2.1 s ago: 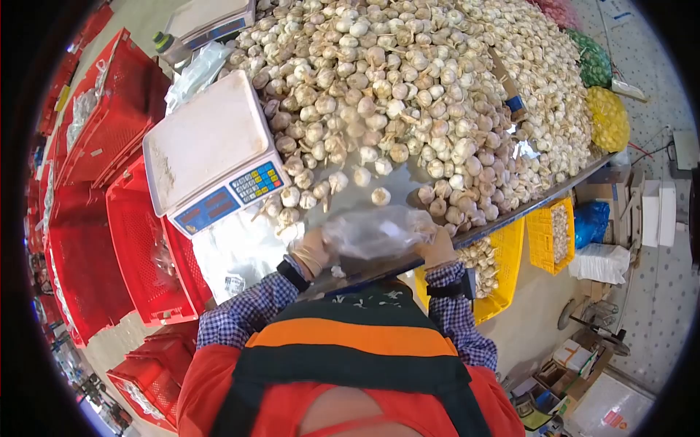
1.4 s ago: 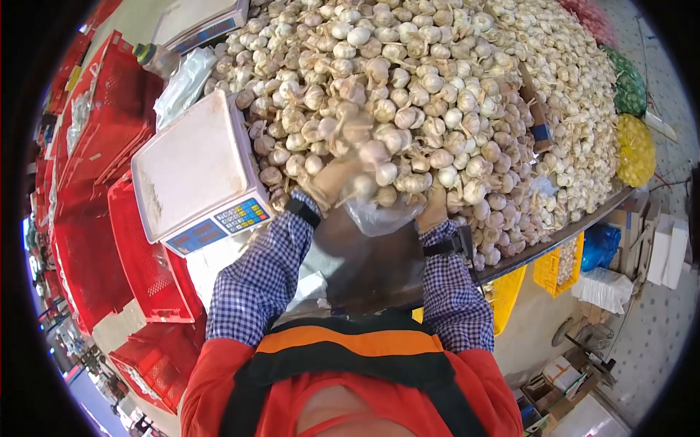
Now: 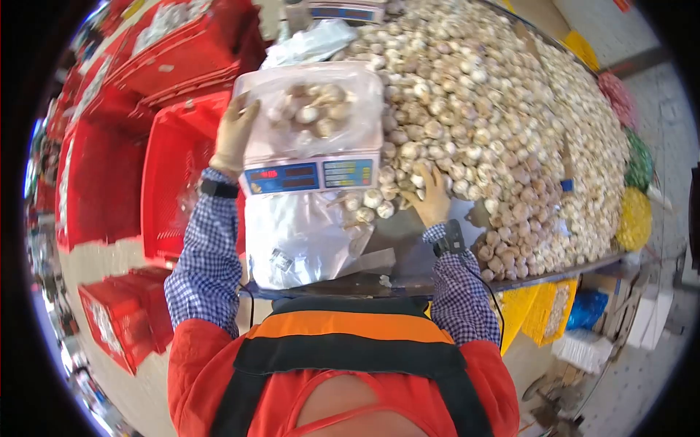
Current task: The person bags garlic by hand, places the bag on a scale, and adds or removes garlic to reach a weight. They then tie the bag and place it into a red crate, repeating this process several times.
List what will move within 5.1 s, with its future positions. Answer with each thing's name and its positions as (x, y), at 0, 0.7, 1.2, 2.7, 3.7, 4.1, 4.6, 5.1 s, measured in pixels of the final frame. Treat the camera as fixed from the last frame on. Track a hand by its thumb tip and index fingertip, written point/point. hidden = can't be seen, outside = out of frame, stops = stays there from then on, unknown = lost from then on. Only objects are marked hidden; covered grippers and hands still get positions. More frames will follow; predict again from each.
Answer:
clear plastic bag of garlic: (311, 109) (339, 103) (337, 102) (327, 119) (292, 118) (185, 199) (195, 208) (195, 208)
garlic bulb: (419, 180) (401, 119) hidden hidden hidden hidden hidden hidden
left hand: (255, 102)/(253, 94) (250, 108)/(244, 103) (254, 87)/(231, 75) (262, 76)/(270, 71) (144, 106)/(155, 106) (148, 177)/(156, 173) (302, 250)/(293, 248) (296, 252)/(289, 241)
right hand: (404, 197)/(420, 167) (378, 143)/(378, 133) (298, 84)/(302, 60) (368, 132)/(365, 128) (364, 130)/(358, 118) (346, 227)/(343, 224) (337, 233)/(339, 231) (324, 232)/(323, 235)

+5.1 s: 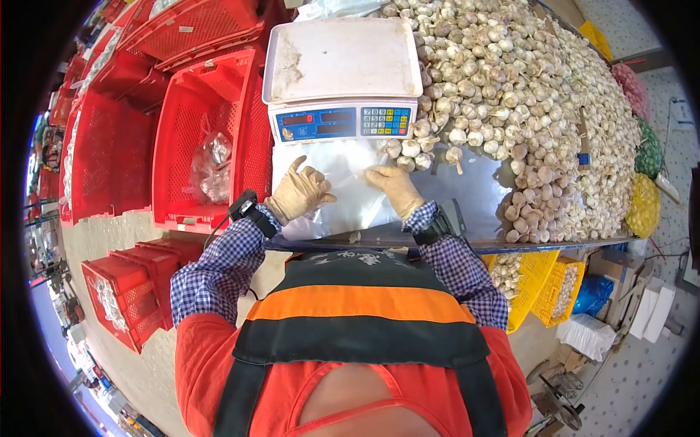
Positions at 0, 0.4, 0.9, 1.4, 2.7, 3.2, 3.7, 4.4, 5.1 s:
clear plastic bag of garlic: (348, 186) (381, 173) (444, 183) (432, 213) (448, 127) (341, 66) (346, 65) (350, 38) (346, 180)
left hand: (331, 198)/(324, 187) (356, 164)/(353, 159) (442, 182)/(453, 166) (432, 207)/(426, 191) (447, 76)/(454, 79) (305, 40)/(302, 40) (314, 24)/(287, 9) outside (293, 140)/(296, 136)
right hand: (364, 175)/(360, 180) (461, 157)/(451, 158) (497, 202)/(504, 194) (498, 204)/(496, 197) (530, 127)/(521, 122) (421, 60)/(418, 53) (402, 74)/(383, 29) outside (397, 177)/(391, 182)

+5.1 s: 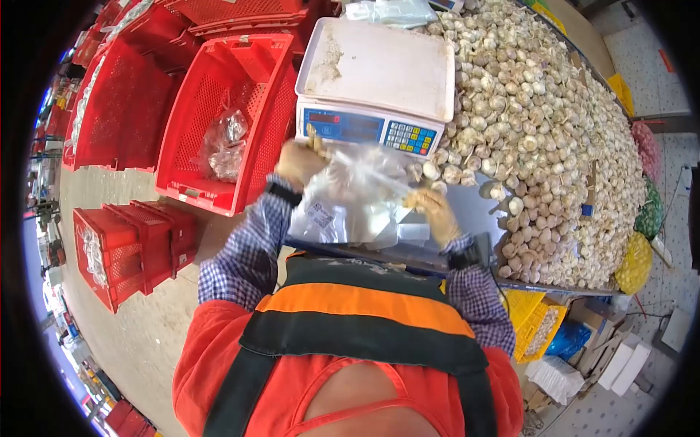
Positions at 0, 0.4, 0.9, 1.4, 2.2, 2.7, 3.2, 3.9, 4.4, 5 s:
clear plastic bag of garlic: (355, 186) (349, 196) (330, 197) (228, 147) (228, 147) (228, 147) (228, 147) (228, 147) hidden hidden
clear plastic bag of garlic: hidden hidden hidden hidden (363, 197) (419, 191) (491, 235) (482, 236) (503, 180) (519, 179)
left hand: (316, 138)/(320, 134) (368, 179)/(372, 167) (265, 126)/(284, 135) (317, 157)/(311, 142) (340, 202)/(345, 191) (433, 216)/(430, 195) (494, 220)/(502, 182) (457, 223)/(461, 203) (492, 145)/(497, 146) (513, 138)/(511, 146)
right hand: (411, 197)/(404, 200) (374, 176)/(358, 164) (375, 203)/(368, 183) (389, 197)/(388, 196) (382, 185)/(380, 196) (425, 199)/(426, 196) (512, 229)/(514, 234) (502, 253)/(505, 244) (535, 193)/(533, 184) (549, 194)/(542, 185)

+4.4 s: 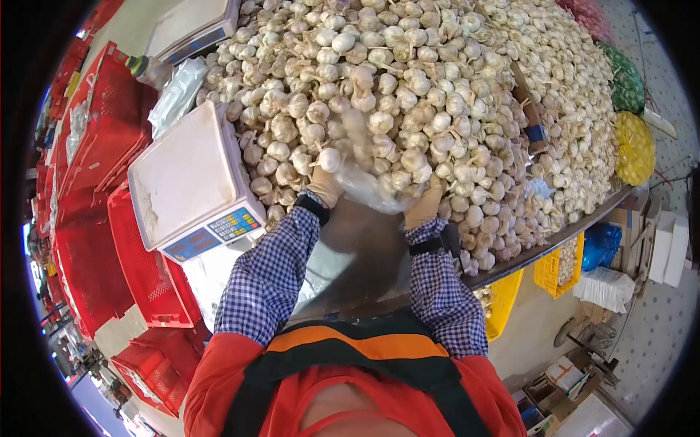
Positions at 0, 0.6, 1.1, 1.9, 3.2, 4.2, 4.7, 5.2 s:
clear plastic bag of garlic: (370, 186) (367, 182) (204, 135) (191, 168) (195, 154) (189, 168) (209, 160) (201, 170)
left hand: (334, 152)/(345, 146) (310, 159)/(322, 163) (92, 204)/(101, 191) (120, 214)/(96, 202) (144, 214)/(133, 200) (100, 198)/(104, 186) (116, 185)/(112, 171) (99, 202)/(103, 200)
right hand: (425, 173)/(417, 162) (416, 189)/(407, 175) (221, 143)/(221, 128) (158, 242)/(131, 215) (163, 225)/(145, 213) (112, 177)/(111, 173) (175, 193)/(165, 178) (139, 223)/(143, 227)

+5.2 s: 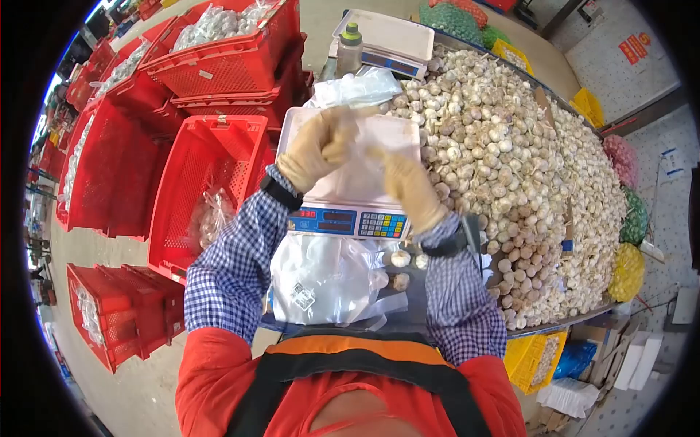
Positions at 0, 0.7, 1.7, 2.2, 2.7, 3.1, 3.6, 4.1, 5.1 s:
clear plastic bag of garlic: (359, 164) (214, 235) (212, 231) (212, 231) (212, 231) (212, 231) (212, 231) (212, 231) hidden
clear plastic bag of garlic: hidden hidden (372, 271) (449, 290) (452, 300) (459, 263) (484, 235) (481, 237) (353, 152)
left hand: (340, 109)/(348, 113) (235, 210)/(236, 203) (387, 307)/(381, 287) (410, 294)/(419, 272) (428, 276)/(438, 275) (444, 258)/(442, 244) (487, 208)/(486, 209) (464, 205)/(467, 206) (321, 110)/(306, 93)
right hand: (384, 167)/(373, 171) (369, 279)/(369, 277) (385, 290)/(387, 291) (499, 297)/(493, 298) (491, 311)/(495, 306) (486, 264)/(490, 257) (521, 227)/(507, 218) (518, 249)/(513, 237) (397, 171)/(406, 123)

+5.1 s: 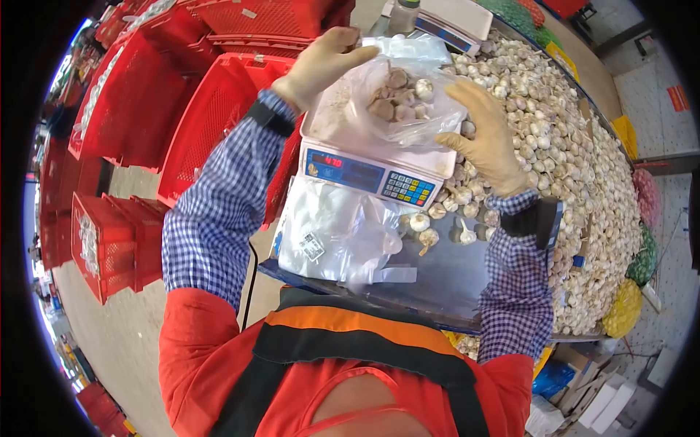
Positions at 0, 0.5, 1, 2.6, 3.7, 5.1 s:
clear plastic bag of garlic: (399, 104) (393, 104) (400, 115) (367, 106) (231, 158) (231, 158)
empty clear plastic bag: hidden hidden hidden hidden (347, 237) (430, 275)
left hand: (373, 55)/(359, 38) (345, 47)/(344, 43) (426, 71)/(435, 62) (274, 15)/(299, 6) (319, 244)/(322, 241) (413, 270)/(428, 258)
right hand: (442, 133)/(460, 87) (496, 107)/(495, 90) (460, 62)/(456, 48) (441, 164)/(435, 148) (384, 222)/(362, 239) (445, 282)/(453, 262)

